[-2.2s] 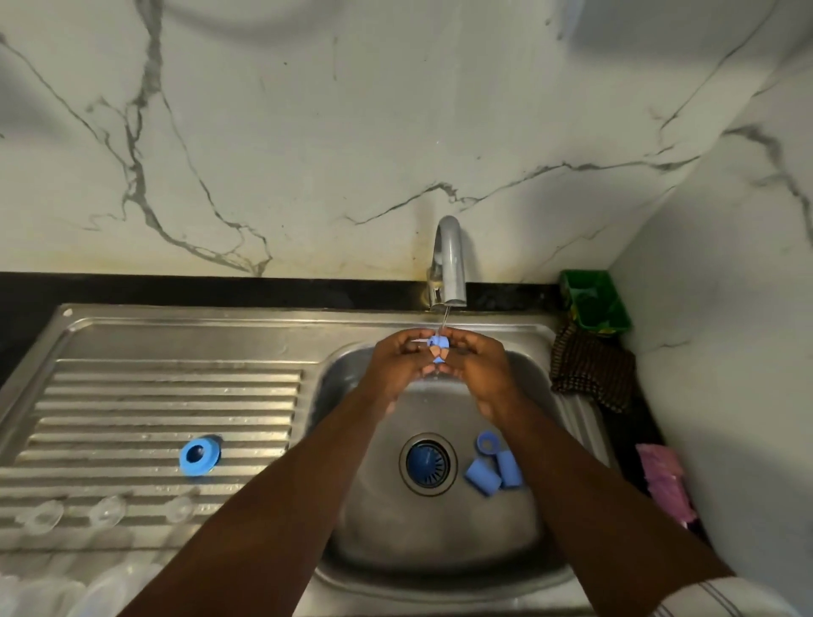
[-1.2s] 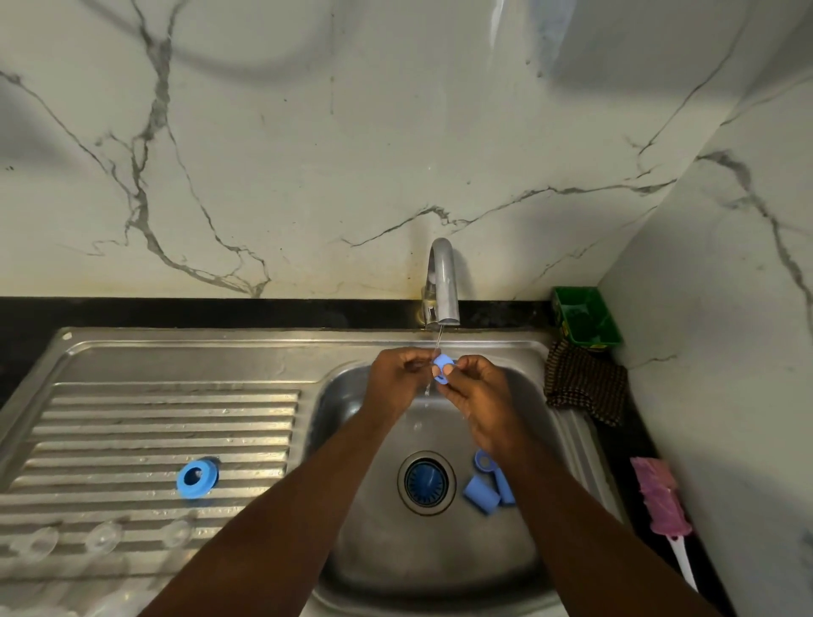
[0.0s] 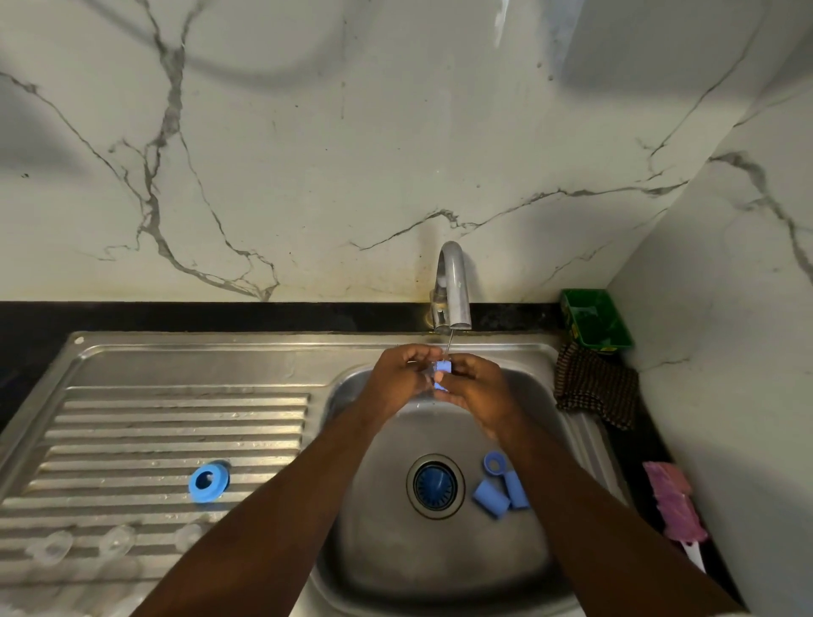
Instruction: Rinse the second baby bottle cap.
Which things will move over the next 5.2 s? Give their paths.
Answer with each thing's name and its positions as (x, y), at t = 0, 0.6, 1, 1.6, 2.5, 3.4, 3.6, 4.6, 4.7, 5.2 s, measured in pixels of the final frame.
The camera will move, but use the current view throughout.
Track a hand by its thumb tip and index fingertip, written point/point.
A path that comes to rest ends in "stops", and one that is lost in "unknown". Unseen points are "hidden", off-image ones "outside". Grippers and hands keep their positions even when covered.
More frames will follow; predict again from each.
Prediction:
left hand: (434, 369)/(437, 356) (447, 377)/(446, 357) (438, 363)/(434, 369) (446, 374)/(449, 362) (428, 367)/(430, 365) (431, 384)/(426, 358) (434, 375)/(431, 362) (430, 389)/(438, 378) (433, 377)/(440, 369) (444, 365)/(438, 355)
right hand: (438, 378)/(438, 365) (450, 357)/(437, 361) (431, 394)/(439, 369) (444, 373)/(442, 365) (434, 381)/(436, 363) (438, 404)/(441, 378) (439, 393)/(440, 371) (436, 380)/(440, 363) stops

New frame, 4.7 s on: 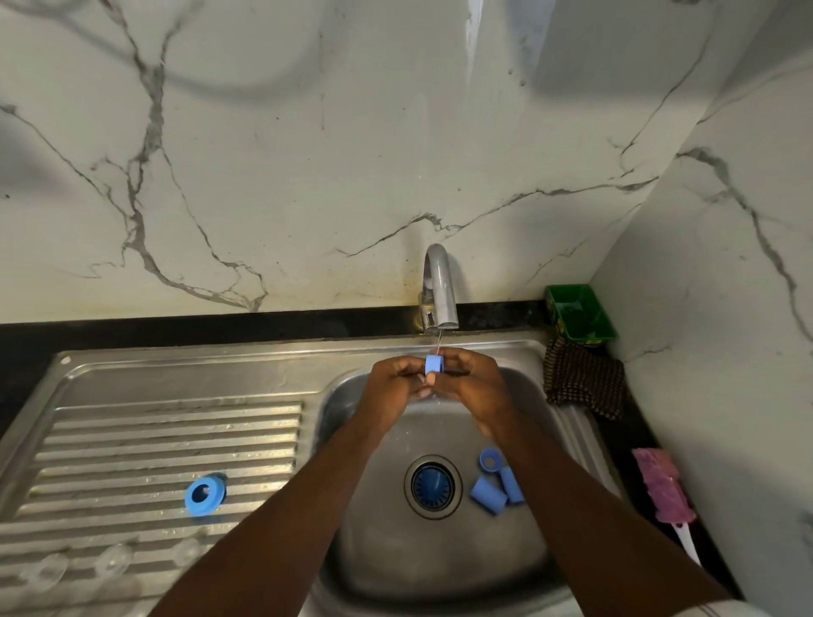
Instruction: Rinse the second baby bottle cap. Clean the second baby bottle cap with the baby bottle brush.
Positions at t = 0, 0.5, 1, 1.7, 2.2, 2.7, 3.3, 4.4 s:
blue baby bottle cap ring: (433, 368) (440, 370) (426, 384) (437, 411) (496, 465) (531, 493) (460, 459) (384, 426)
pink sponge bottle brush with white handle: (664, 487) (664, 487) (664, 487) (664, 487) (664, 487) (670, 492) (623, 451) (428, 414)
left hand: (425, 378)/(431, 370) (435, 365)/(429, 356) (388, 389)/(394, 379) (435, 424)/(441, 404) (504, 495)/(513, 479) (537, 506)/(540, 488) (461, 469)/(464, 436) (377, 435)/(393, 420)
right hand: (429, 381)/(433, 358) (433, 384)/(436, 362) (423, 402)/(427, 378) (439, 408)/(449, 391) (499, 445)/(485, 453) (706, 550)/(706, 548) (657, 533)/(672, 535) (474, 496)/(464, 474)

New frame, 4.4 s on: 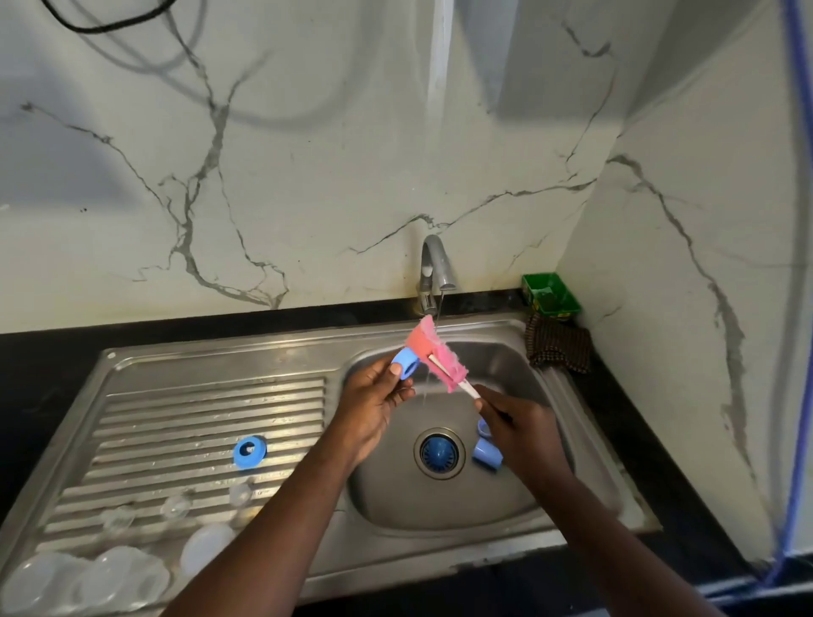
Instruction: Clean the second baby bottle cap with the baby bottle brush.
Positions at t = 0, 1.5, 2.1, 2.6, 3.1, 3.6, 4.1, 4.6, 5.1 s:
blue baby bottle cap ring: (405, 363) (443, 364) (444, 356) (447, 363) (440, 355) (438, 351) (441, 354) (435, 365) (438, 369)
pink sponge bottle brush with white handle: (437, 355) (468, 360) (474, 360) (482, 356) (476, 358) (475, 361) (484, 356) (470, 359) (470, 382)
left hand: (400, 368)/(411, 358) (442, 356)/(452, 353) (437, 361)/(451, 357) (443, 377)/(443, 363) (428, 358)/(440, 354) (439, 360)/(446, 357) (437, 357)/(444, 356) (445, 384)/(431, 349) (445, 389)/(434, 356)
right hand: (478, 404)/(469, 390) (525, 398)/(511, 378) (530, 400)/(514, 380) (531, 399)/(524, 380) (528, 399)/(517, 382) (531, 404)/(517, 383) (535, 400)/(522, 386) (521, 400)/(506, 389) (490, 413)/(472, 361)

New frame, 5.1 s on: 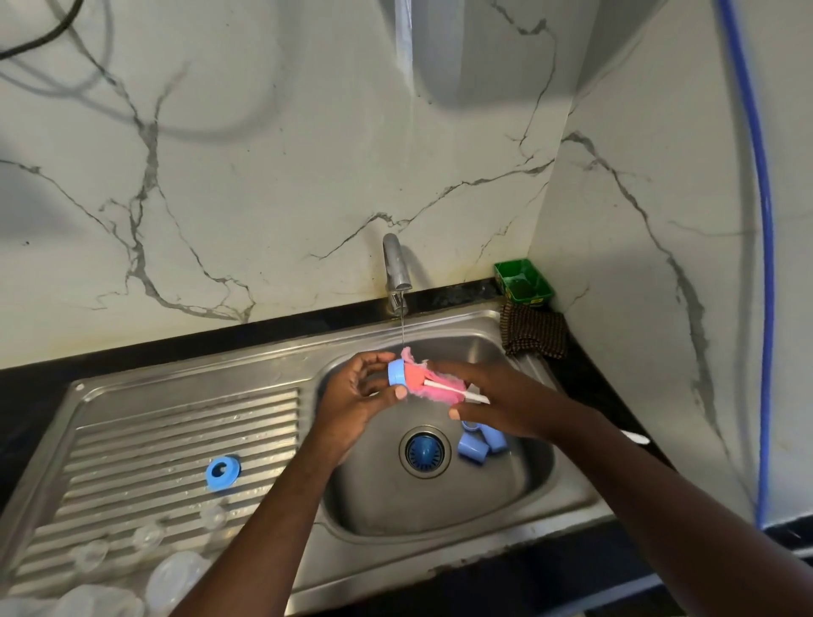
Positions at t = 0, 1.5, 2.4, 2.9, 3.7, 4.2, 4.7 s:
blue baby bottle cap ring: (396, 373) (386, 351) (386, 346) (397, 354) (401, 357) (385, 341) (386, 340)
pink sponge bottle brush with white handle: (432, 382) (419, 356) (419, 344) (433, 363) (436, 364) (417, 351) (414, 347)
left hand: (404, 392)/(392, 359) (397, 371)/(389, 343) (398, 365)/(390, 333) (410, 368)/(398, 339) (409, 371)/(403, 343) (392, 358)/(388, 329) (392, 356)/(393, 327)
right hand: (450, 413)/(429, 361) (439, 365)/(434, 353) (454, 346)/(467, 353) (468, 363)/(469, 354) (472, 357)/(477, 363) (453, 358)/(466, 359) (448, 364)/(461, 363)

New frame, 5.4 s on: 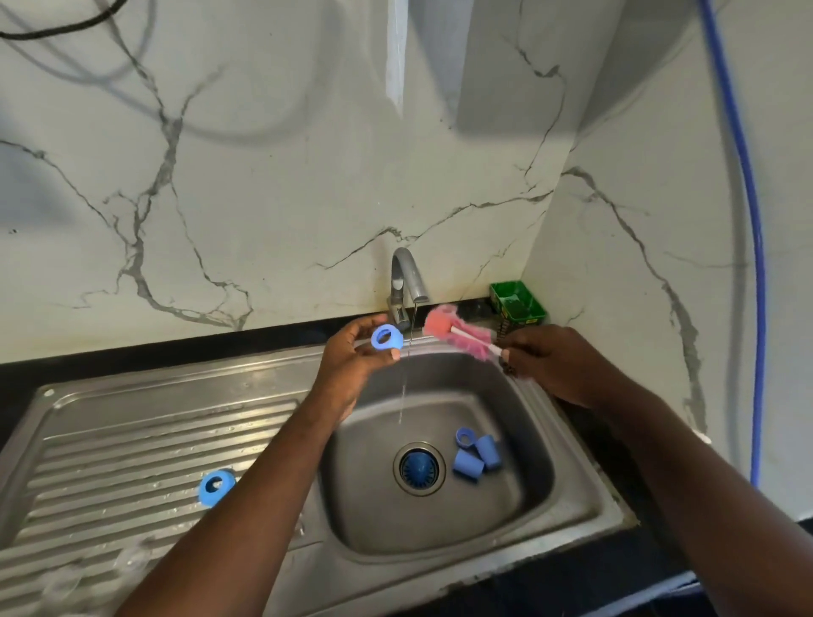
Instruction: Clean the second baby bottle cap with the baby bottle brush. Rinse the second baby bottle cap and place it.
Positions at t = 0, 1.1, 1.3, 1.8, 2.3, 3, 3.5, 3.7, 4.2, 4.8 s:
blue baby bottle cap ring: (387, 338) (474, 405) (503, 426) (475, 421) (417, 361) (409, 351) stops
pink sponge bottle brush with white handle: (460, 333) (545, 384) (590, 409) stops
left hand: (399, 355)/(388, 322) (479, 413)/(477, 387) (510, 431)/(510, 416) (477, 430)/(473, 414) (413, 352)/(417, 351) (408, 343)/(407, 346) (408, 351)/(408, 340) (405, 350)/(408, 353) (413, 369)/(407, 347) (415, 351)/(408, 345)
right hand: (506, 351)/(501, 363) (582, 420)/(590, 420) (627, 453)/(633, 446) (614, 428)/(615, 425) (416, 355)/(410, 354) (405, 363)/(406, 343) (408, 346)/(404, 348) (411, 353)/(410, 346) (414, 341)/(406, 356) (412, 358)/(409, 340)

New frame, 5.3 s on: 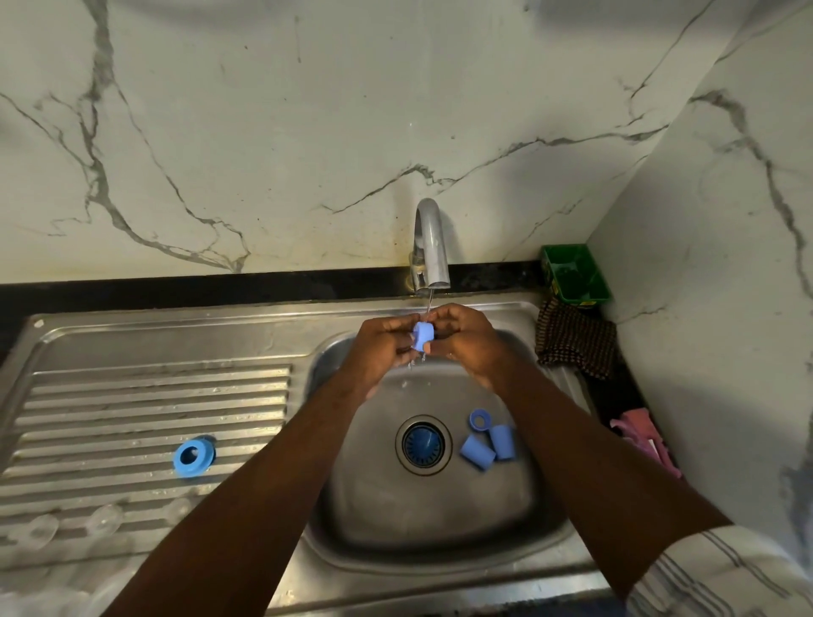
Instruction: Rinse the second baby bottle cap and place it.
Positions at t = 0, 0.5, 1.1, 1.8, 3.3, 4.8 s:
blue baby bottle cap ring: (423, 336) (430, 335) (430, 338) (426, 335) (409, 370) (139, 463)
left hand: (414, 339)/(420, 322) (412, 334)/(416, 330) (420, 343)/(420, 332) (407, 335)/(410, 325) (401, 370)/(403, 363) (126, 481)/(137, 444)
right hand: (425, 351)/(425, 325) (425, 350)/(427, 326) (424, 353)/(426, 327) (420, 355)/(425, 330) (413, 360)/(405, 385) (235, 421)/(236, 414)

